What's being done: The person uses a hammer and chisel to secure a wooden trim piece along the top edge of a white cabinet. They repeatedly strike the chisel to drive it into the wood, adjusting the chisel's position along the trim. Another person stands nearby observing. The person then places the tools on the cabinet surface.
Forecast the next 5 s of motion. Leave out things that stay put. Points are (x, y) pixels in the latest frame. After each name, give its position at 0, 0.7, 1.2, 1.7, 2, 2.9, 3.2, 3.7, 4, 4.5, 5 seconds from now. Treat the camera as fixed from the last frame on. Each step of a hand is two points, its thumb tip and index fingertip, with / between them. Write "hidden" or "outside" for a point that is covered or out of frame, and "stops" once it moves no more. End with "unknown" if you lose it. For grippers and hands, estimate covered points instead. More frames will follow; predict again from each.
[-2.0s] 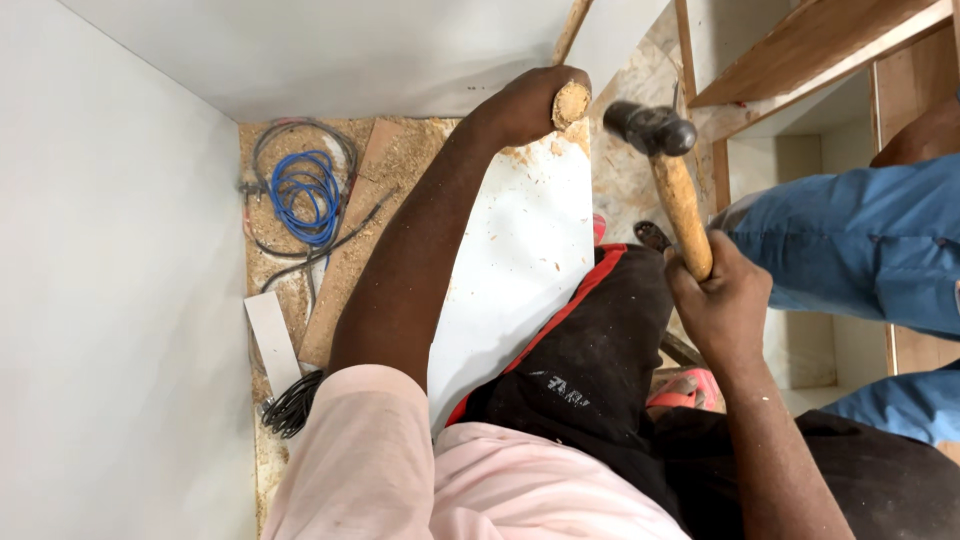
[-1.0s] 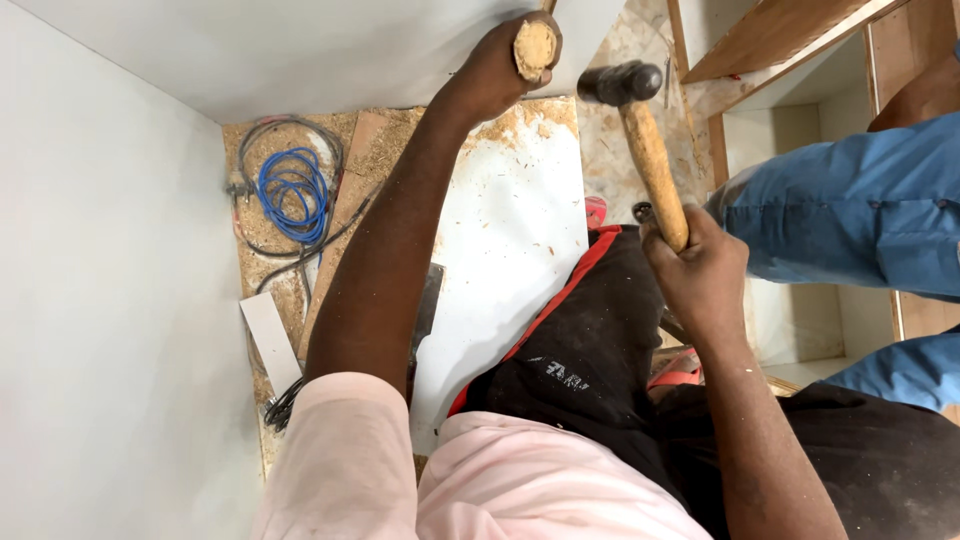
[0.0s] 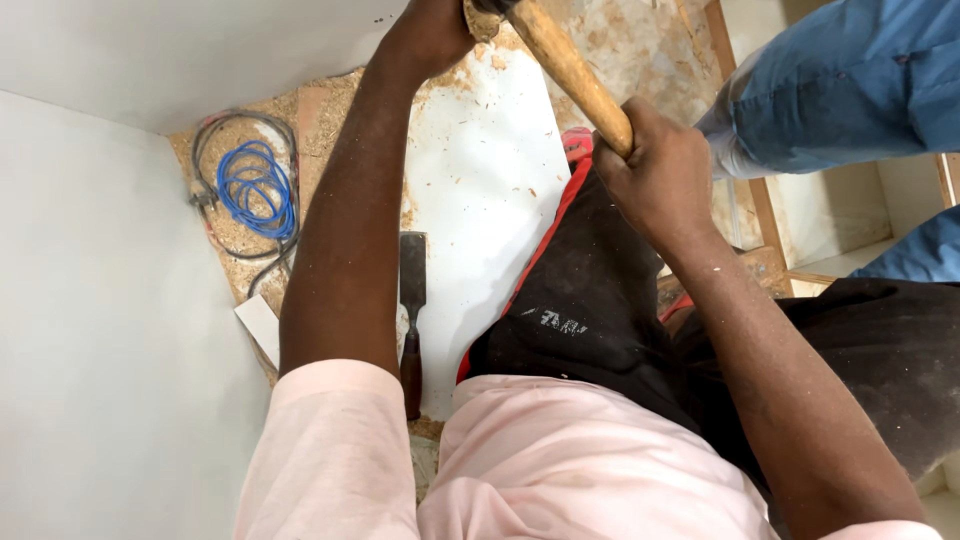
ball-peen hammer with wooden handle: (570, 72) (576, 73) (591, 85) (554, 86) (578, 77) (618, 225) (582, 235) (549, 242) (596, 223) (667, 246) (674, 257)
green chisel with pale wooden handle: (480, 18) (484, 18) (497, 23) (493, 36) (486, 14) (506, 141) (505, 195) (500, 217) (499, 217) (506, 185) (447, 215)
left hand: (501, 20)/(497, 0) (492, 17)/(493, 4) (499, 16)/(502, 3) (506, 40)/(502, 6) (508, 39)/(501, 0) (507, 144)/(533, 143) (527, 234)/(538, 217) (502, 234)/(494, 210) (504, 234)/(492, 200) (519, 203)/(489, 168) (471, 250)/(464, 217)
right hand: (604, 145)/(622, 136) (605, 139)/(626, 138) (609, 147)/(625, 138) (591, 157)/(604, 146) (593, 163)/(611, 157) (593, 260)/(604, 268) (548, 259)/(555, 268) (503, 282)/(532, 269) (568, 266)/(583, 271) (645, 285)/(655, 293) (655, 296)/(663, 296)

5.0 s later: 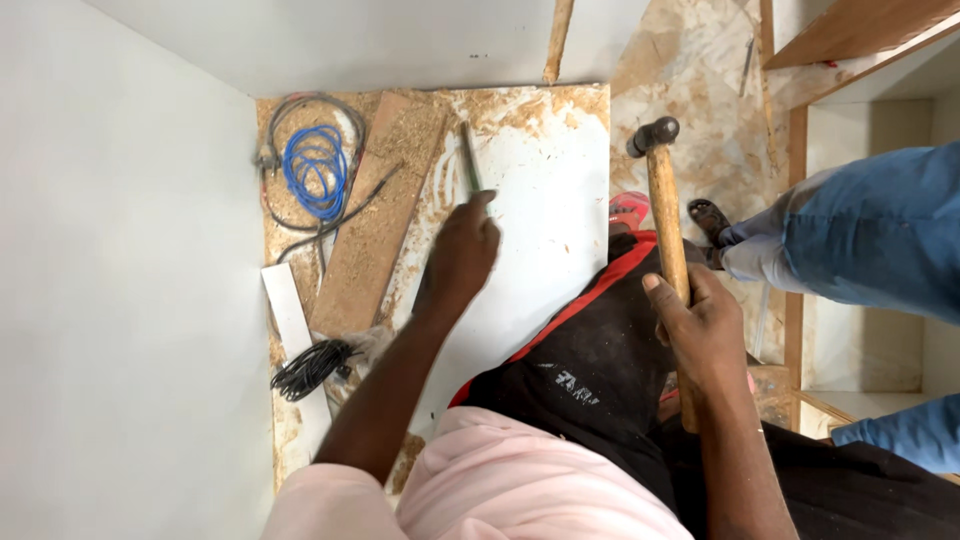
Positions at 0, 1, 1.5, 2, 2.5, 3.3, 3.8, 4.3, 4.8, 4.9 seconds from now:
ball-peen hammer with wooden handle: (670, 247) (656, 243) (655, 216) (656, 222) (640, 226) (652, 258) (637, 296) (636, 283) (639, 272) (635, 285)
green chisel with pale wooden handle: (474, 186) (537, 171) (544, 168) (542, 162) stops
left hand: (490, 221)/(490, 192) (548, 183)/(537, 172) (550, 175)/(540, 175) (557, 170)/(542, 174) (541, 165)/(543, 162) (542, 160)/(547, 159) (545, 162)/(547, 161) stops
right hand: (647, 279)/(656, 284) (636, 279)/(646, 282) (649, 261)/(673, 259) (647, 264)/(661, 271) (631, 268)/(645, 266) (661, 283)/(680, 260) (643, 308)/(655, 279) (653, 284)/(660, 263) (646, 278)/(665, 265) (642, 290)/(662, 279)

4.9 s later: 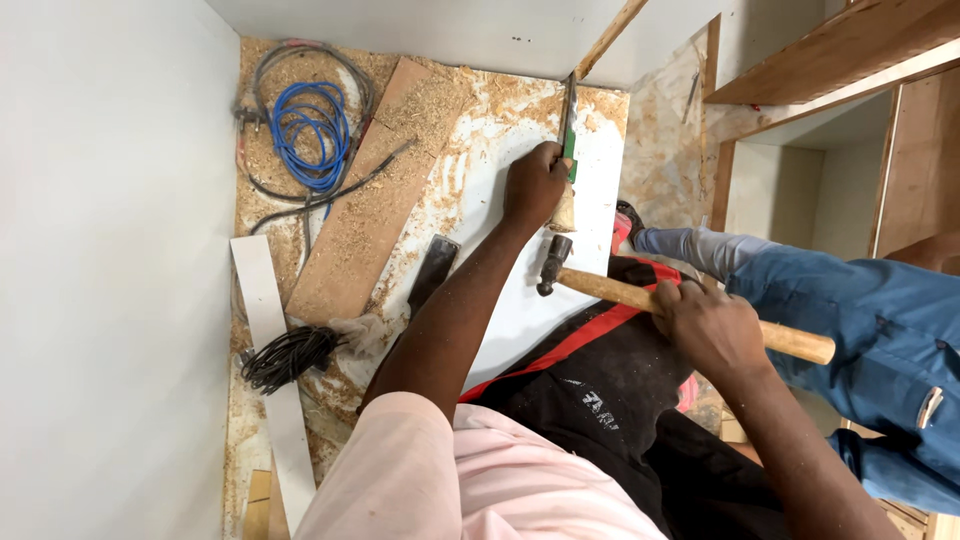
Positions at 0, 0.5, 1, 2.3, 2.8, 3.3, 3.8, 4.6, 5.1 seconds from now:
ball-peen hammer with wooden handle: (648, 300) (645, 300) (643, 301) (654, 290) (664, 297) (666, 301) (669, 306) (664, 304) (645, 306)
right hand: (654, 306)/(675, 298) (651, 312)/(669, 298) (655, 312)/(673, 300) (673, 298)/(688, 297) (685, 310)/(699, 310) (686, 309)/(699, 310) (684, 313)/(701, 315) (683, 312)/(695, 309) (669, 299)/(676, 292)

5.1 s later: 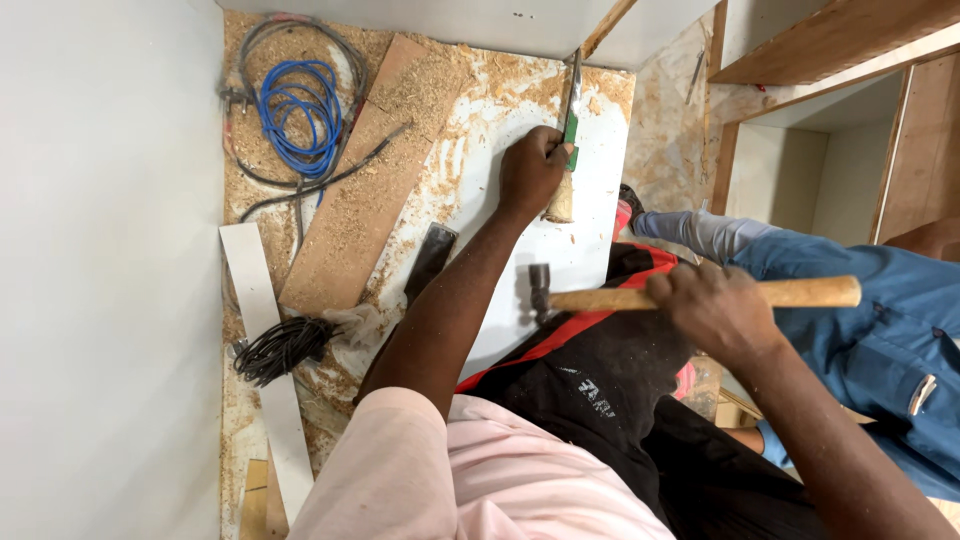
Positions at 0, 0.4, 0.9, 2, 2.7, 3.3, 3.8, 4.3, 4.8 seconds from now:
ball-peen hammer with wooden handle: (645, 299) (640, 300) (663, 285) (649, 306) (650, 308) (649, 310) (663, 283) (654, 280) (640, 274)
right hand: (669, 291)/(677, 283) (667, 293)/(671, 284) (675, 289)/(685, 287) (681, 300)/(679, 294) (663, 309)/(676, 312) (656, 318)/(675, 320) (676, 279)/(685, 281) (645, 318)/(666, 322) (630, 306)/(648, 309)

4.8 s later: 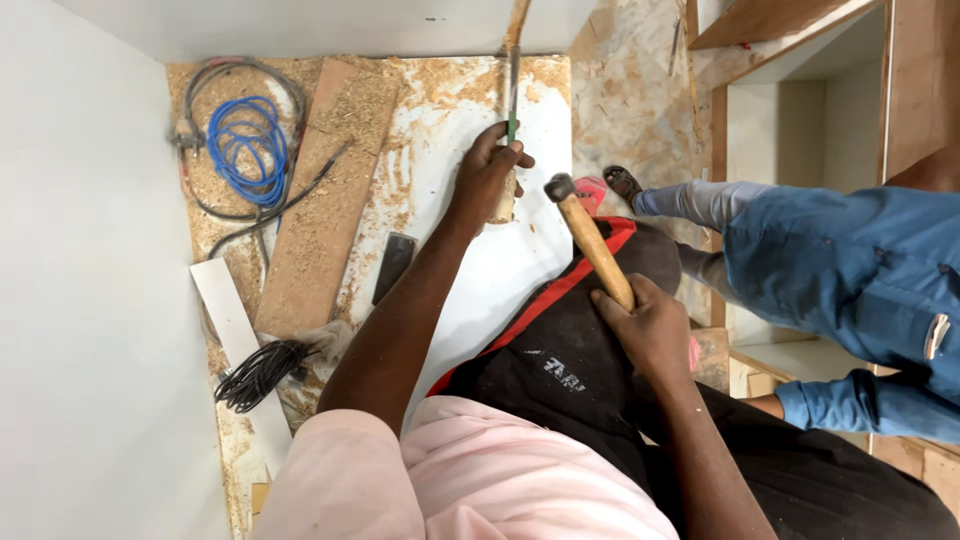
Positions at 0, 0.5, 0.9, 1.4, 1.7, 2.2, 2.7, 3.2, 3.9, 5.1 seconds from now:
ball-peen hammer with wooden handle: (603, 261) (596, 264) (590, 269) (586, 269) (589, 266) (607, 270) (628, 265) (659, 256) (878, 267) (838, 219)
green chisel with pale wooden handle: (510, 138) (516, 116) (524, 109) (529, 102) (522, 126) (539, 116) (559, 90) (569, 100) (686, 2) outside
left hand: (516, 144)/(518, 127) (526, 133)/(513, 101) (535, 126)/(520, 92) (541, 121)/(524, 83) (531, 142)/(525, 118) (542, 138)/(542, 107) (562, 110)/(575, 83) (576, 112)/(591, 107) outside/(692, 6) outside
right hand: (595, 295)/(618, 296) (591, 297)/(610, 292) (585, 303)/(605, 300) (587, 308)/(605, 306) (588, 307)/(606, 306) (597, 308)/(610, 307) (615, 311)/(627, 306) (636, 302)/(646, 298) (809, 317)/(794, 310) (761, 261)/(758, 271)

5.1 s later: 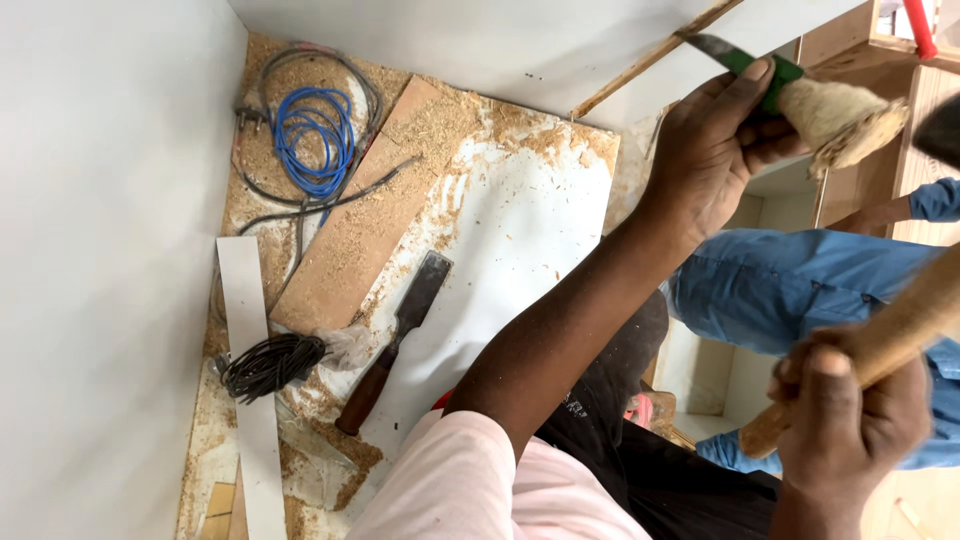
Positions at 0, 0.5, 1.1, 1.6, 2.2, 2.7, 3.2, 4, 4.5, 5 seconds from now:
ball-peen hammer with wooden handle: (907, 322) (916, 315) (891, 307) (887, 296) (863, 315) (831, 297) (766, 274) (822, 297) (854, 306) (813, 299)
green chisel with pale wooden handle: (780, 85) (760, 100) (760, 109) (754, 113) (741, 120) (720, 138) (683, 120) (799, 78) (892, 43) (877, 2)
left hand: (748, 78)/(782, 95) (734, 85)/(764, 104) (734, 91)/(759, 110) (732, 102)/(757, 114) (716, 110)/(738, 121) (703, 121)/(723, 128) (672, 116)/(690, 128) (795, 66)/(812, 71) (912, 24)/(949, 8) outside/(907, 6)
right hand: (836, 347)/(815, 351) (823, 350)/(809, 359) (795, 343)/(786, 359) (801, 335)/(791, 351) (779, 344)/(774, 351) (770, 343)/(767, 357) (736, 323)/(742, 344) (776, 347)/(764, 337) (794, 353)/(775, 346) (765, 345)/(752, 336)

